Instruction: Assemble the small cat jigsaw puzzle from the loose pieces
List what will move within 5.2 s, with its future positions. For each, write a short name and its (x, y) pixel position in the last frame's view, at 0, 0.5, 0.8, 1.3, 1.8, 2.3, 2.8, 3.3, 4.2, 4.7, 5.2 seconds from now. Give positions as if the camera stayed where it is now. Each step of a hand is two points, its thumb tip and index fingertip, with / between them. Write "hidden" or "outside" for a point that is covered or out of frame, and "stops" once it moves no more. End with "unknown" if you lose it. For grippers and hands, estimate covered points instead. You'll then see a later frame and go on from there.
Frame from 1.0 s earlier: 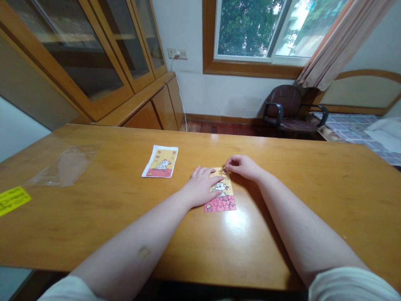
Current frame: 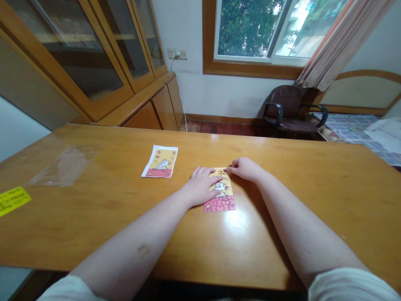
left hand: (221, 192)/(223, 179) (221, 192)/(223, 179) (221, 191)/(223, 179) (221, 190)/(224, 179) (221, 190)/(224, 180) (221, 190)/(224, 180) (221, 189)/(223, 179) (219, 187)/(221, 174) (221, 189)/(219, 170) (221, 186)/(220, 167) (211, 203)/(201, 172)
right hand: (227, 170)/(234, 173) (225, 170)/(234, 173) (231, 173)/(227, 169) (225, 173)/(225, 171) (221, 173)/(222, 172) (222, 172)/(222, 172) (223, 170)/(222, 171) (223, 171)/(225, 171) (222, 172)/(220, 171) (225, 166)/(222, 165) (233, 205)/(242, 174)

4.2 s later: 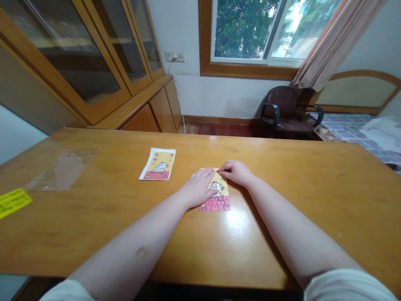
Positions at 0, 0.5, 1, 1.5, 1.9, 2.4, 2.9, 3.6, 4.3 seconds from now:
yellow and pink cat jigsaw puzzle: (215, 190) (215, 190) (215, 190) (215, 190) (215, 190) (215, 190) (215, 190) (220, 193) (219, 200)
left hand: (218, 191)/(216, 171) (218, 188)/(217, 169) (208, 204)/(198, 174) (210, 210)/(199, 179) (210, 210)/(198, 180) (203, 193)/(197, 177) unknown
right hand: (220, 173)/(218, 173) (222, 167)/(220, 167) (231, 206)/(239, 175) (227, 209)/(236, 179) (228, 209)/(236, 179) (230, 199)/(235, 179) (223, 175)/(223, 165) (225, 173)/(222, 169) (217, 192)/(217, 177)

